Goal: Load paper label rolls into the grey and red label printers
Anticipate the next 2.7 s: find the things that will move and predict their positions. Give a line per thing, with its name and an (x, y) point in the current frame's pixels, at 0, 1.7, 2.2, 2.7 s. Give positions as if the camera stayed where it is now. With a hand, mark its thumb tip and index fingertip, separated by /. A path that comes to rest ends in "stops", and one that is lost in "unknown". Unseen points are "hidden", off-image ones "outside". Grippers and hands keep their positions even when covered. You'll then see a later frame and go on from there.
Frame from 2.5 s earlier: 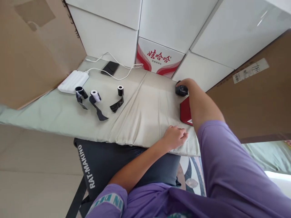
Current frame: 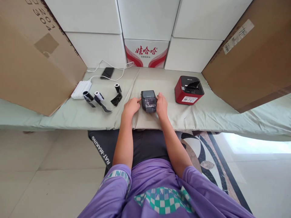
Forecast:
small dark grey label printer: (149, 101) (145, 87) stops
black label roll with loose tail: hidden (97, 70) (106, 92) (106, 92)
black label roll with loose tail: (118, 89) (118, 89) (118, 89) (147, 70)
right hand: (160, 91)/(153, 96) (98, 74)/(96, 67) (105, 84)/(105, 79) (143, 76)/(147, 72)

